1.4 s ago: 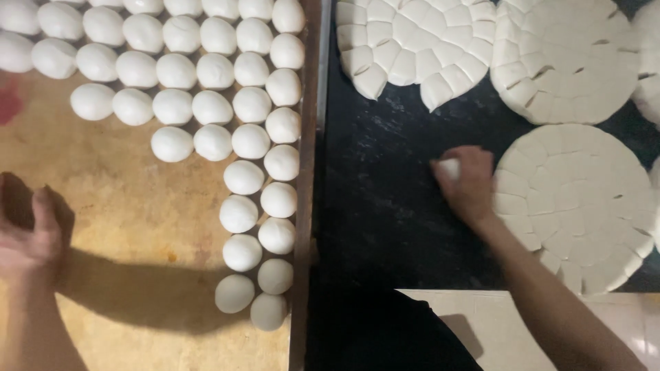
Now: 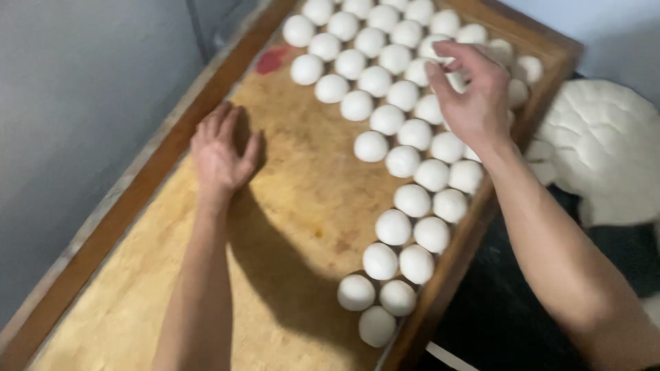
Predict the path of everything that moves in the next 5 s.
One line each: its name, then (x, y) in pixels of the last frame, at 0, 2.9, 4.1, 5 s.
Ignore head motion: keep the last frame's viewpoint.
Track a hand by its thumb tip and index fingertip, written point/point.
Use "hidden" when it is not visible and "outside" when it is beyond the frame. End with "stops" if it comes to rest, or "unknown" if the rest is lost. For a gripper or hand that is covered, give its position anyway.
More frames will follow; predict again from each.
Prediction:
white dough piece: hidden (546, 256) (539, 157) (271, 52)
white dough piece: hidden (614, 210) hidden (595, 155)
left hand: (257, 134)/(239, 109) (254, 133)/(254, 135) (258, 127)/(232, 97) (257, 128)/(233, 113)
right hand: (431, 69)/(434, 52) (543, 244)/(551, 248) (533, 173)/(557, 143) (577, 136)/(578, 132)

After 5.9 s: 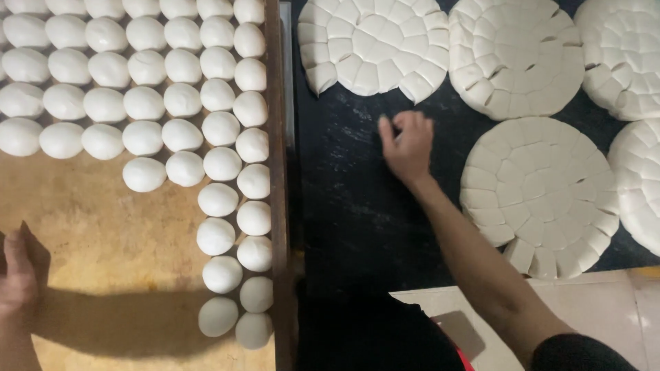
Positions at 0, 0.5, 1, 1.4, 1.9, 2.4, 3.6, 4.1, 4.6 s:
white dough piece: (399, 132) (376, 153) (377, 178) (374, 167) (398, 179) (405, 154) (104, 177) stops
white dough piece: (415, 88) (415, 88) (415, 88) (415, 88) (415, 88) (415, 88) (413, 90) (410, 160) (404, 127)
right hand: (382, 129)/(395, 134) (359, 150)/(371, 151) (366, 176)/(370, 173) (360, 163)/(367, 162) (386, 171)/(389, 165) (392, 159)/(405, 137) (409, 101)/(412, 87) (404, 153)/(409, 148) (374, 132)/(394, 133)

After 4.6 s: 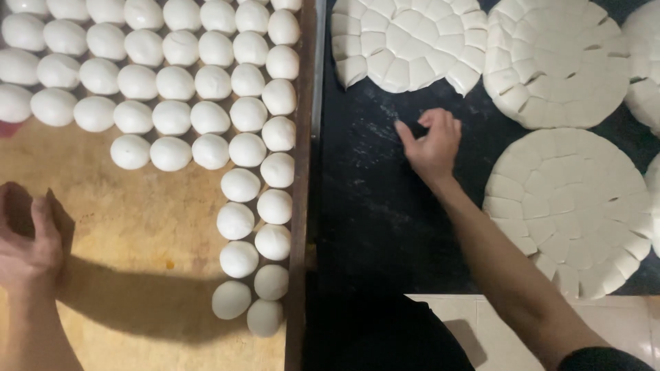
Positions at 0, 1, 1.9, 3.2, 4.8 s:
white dough piece: (428, 126) (388, 153) (407, 164) (84, 152) (84, 152)
white dough piece: (421, 74) (421, 74) (421, 74) hidden (385, 169)
left hand: (38, 188)/(27, 206) (21, 201)/outside (20, 203)/(1, 189) (29, 203)/outside unknown
right hand: (396, 128)/(416, 131) (373, 150)/(380, 150) (394, 155)/(401, 153) (89, 114)/(62, 79) (364, 168)/(379, 163)

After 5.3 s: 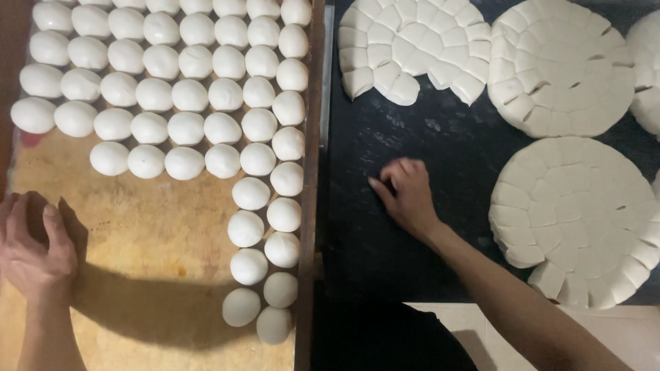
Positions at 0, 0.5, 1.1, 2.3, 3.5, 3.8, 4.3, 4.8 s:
white dough piece: (394, 182) (420, 177) (425, 124) (58, 156) hidden hidden hidden hidden
white dough piece: (404, 91) (404, 91) (404, 91) (404, 91) (455, 160) (406, 148) (397, 156) (399, 165)
right hand: (376, 175)/(388, 174) (405, 169)/(412, 165) (409, 121)/(419, 123) (84, 166)/(40, 142) (436, 156)/(454, 141) (387, 142)/(403, 144) (378, 153)/(392, 150) (386, 160)/(392, 157)

